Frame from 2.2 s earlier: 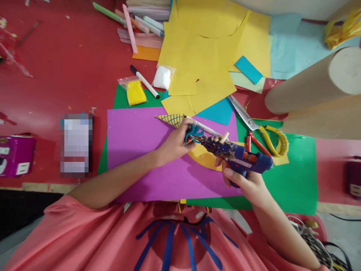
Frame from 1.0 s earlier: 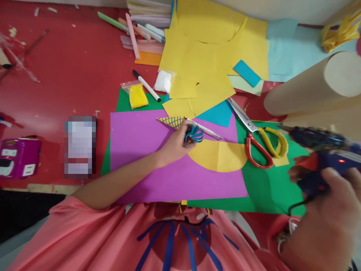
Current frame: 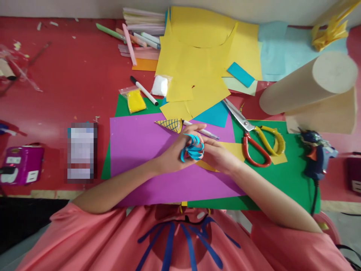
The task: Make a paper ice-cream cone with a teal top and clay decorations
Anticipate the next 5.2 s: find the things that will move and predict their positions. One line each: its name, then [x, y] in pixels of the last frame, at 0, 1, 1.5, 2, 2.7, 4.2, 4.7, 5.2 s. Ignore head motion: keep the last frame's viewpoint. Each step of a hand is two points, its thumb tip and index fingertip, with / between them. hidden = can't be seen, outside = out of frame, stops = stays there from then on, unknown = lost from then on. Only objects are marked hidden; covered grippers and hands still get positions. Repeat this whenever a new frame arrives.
teal folded paper ice-cream top: [193, 148] [211, 122] [205, 129] [205, 133] [200, 136] [203, 142] [202, 140] [202, 138]
yellow crosshatched paper cone: [171, 125] [173, 124] [184, 133] [185, 133] [185, 135] [190, 140] [189, 139] [192, 139]
left hand: [200, 155]/[202, 145] [174, 131]/[176, 121] [189, 141]/[190, 128] [187, 141]/[190, 129] [187, 143]/[191, 131] [187, 143]/[193, 135] [184, 142]/[192, 135] [185, 137]/[191, 131]
right hand: [194, 145]/[191, 144] [218, 122]/[218, 123] [214, 127]/[214, 127] [215, 129]/[214, 128] [211, 133]/[207, 132] [208, 146]/[205, 145] [206, 141]/[207, 144] [205, 139]/[209, 146]

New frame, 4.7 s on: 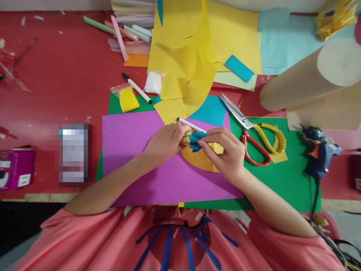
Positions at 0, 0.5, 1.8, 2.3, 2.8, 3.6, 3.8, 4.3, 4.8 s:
teal folded paper ice-cream top: [196, 141] [197, 138] [201, 141] [201, 137] [198, 134] [198, 135] stops
left hand: [180, 142]/[188, 135] [181, 136]/[187, 130] [192, 148]/[194, 134] [190, 145]/[199, 138] [190, 145]/[194, 132] [191, 144]/[195, 133] [191, 144]/[195, 133] [191, 145]/[195, 133] [191, 146]/[194, 136]
right hand: [202, 142]/[202, 144] [201, 138]/[204, 146] [199, 133]/[199, 135] [201, 131]/[206, 131] [201, 141]/[199, 135] [200, 141]/[199, 132] [201, 140]/[199, 133] [199, 137]/[202, 138] [194, 137]/[205, 136]

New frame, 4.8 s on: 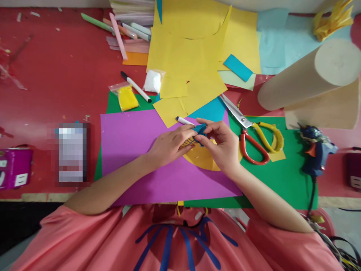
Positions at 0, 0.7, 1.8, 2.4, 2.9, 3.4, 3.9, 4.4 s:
teal folded paper ice-cream top: [200, 133] [197, 131] [184, 137] [182, 135] [190, 135] [192, 138] [189, 140] [192, 138]
yellow crosshatched paper cone: [188, 141] [184, 139] [179, 142] [180, 144] [196, 147] [198, 149] [197, 144] [198, 147]
left hand: [190, 145]/[194, 135] [192, 146]/[192, 129] [201, 149]/[192, 135] [200, 150]/[191, 136] [184, 129]/[196, 135] [187, 134]/[188, 133] [187, 136]/[186, 127] [189, 139]/[185, 142]
right hand: [194, 136]/[204, 135] [198, 138]/[200, 130] [191, 150]/[188, 134] [190, 144]/[176, 135] [197, 132]/[188, 141] [197, 135]/[186, 141] [191, 139]/[184, 144] [195, 140]/[190, 144]

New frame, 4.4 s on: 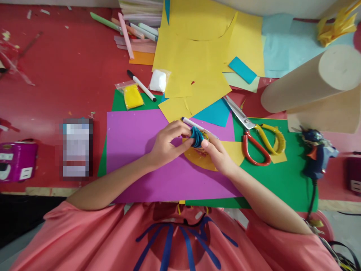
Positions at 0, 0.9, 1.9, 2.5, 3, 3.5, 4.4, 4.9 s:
teal folded paper ice-cream top: [196, 137] [196, 139] [198, 137] [200, 138] [200, 137] [198, 139] [190, 133] [190, 134]
yellow crosshatched paper cone: [202, 146] [202, 150] [202, 148] [203, 151] [204, 152] [203, 150] [190, 146] [190, 143]
left hand: [193, 138]/[189, 141] [193, 144]/[188, 136] [193, 141]/[193, 143] [195, 147]/[194, 146] [194, 145]/[195, 145] [191, 149]/[192, 130] [194, 146]/[198, 124] [196, 147]/[201, 125]
right hand: [200, 139]/[194, 144] [200, 136]/[188, 138] [193, 144]/[187, 135] [195, 144]/[190, 142] [198, 143]/[191, 142] [194, 144]/[184, 133] [188, 147]/[189, 137] [194, 139]/[199, 136]

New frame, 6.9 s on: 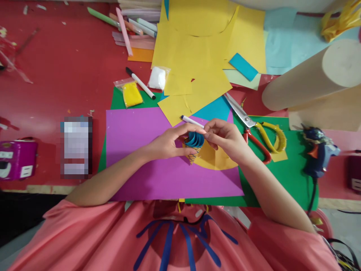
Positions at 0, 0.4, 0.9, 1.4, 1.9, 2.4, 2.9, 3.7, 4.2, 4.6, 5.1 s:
teal folded paper ice-cream top: [195, 139] [194, 143] [193, 145] [196, 148] [195, 140] [195, 133] [194, 135] [193, 143] [192, 143] [194, 141] [191, 138]
yellow crosshatched paper cone: [193, 154] [193, 155] [194, 154] [199, 155] [202, 140] [204, 135] [203, 136] [200, 144] [199, 150] [196, 151] [181, 145]
left hand: [196, 153]/[204, 134] [197, 158]/[204, 138] [193, 157]/[205, 141] [195, 160]/[204, 142] [187, 138]/[196, 136] [189, 135]/[190, 132] [190, 137]/[193, 137] [195, 152]/[200, 143] [197, 157]/[203, 132] [205, 160]/[208, 128] [191, 143]/[195, 131]
right hand: [202, 134]/[205, 134] [203, 139]/[208, 138] [205, 138]/[205, 133] [206, 146]/[189, 152] [200, 143]/[188, 126] [194, 144]/[192, 121] [192, 144]/[192, 121] [196, 146]/[184, 134] [196, 142]/[181, 137] [197, 142]/[182, 142] [210, 131]/[202, 125]

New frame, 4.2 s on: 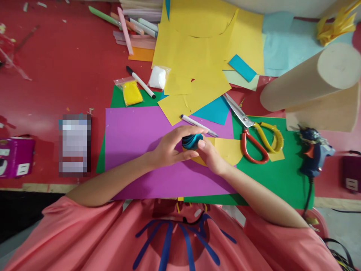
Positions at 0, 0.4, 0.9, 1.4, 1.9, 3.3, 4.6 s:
yellow crosshatched paper cone: [198, 149] [195, 150] [181, 144] [182, 140] [185, 142] [184, 141] [185, 143]
left hand: [197, 156]/[202, 130] [205, 158]/[208, 126] [191, 142]/[195, 130] [192, 145]/[199, 125] [191, 146]/[197, 125] [196, 144]/[197, 129] [190, 134]/[198, 125]
right hand: [195, 141]/[181, 136] [197, 140]/[182, 141] [209, 129]/[202, 124] [199, 135]/[198, 133] [194, 135]/[198, 136] [195, 140]/[198, 127] [197, 141]/[194, 125]

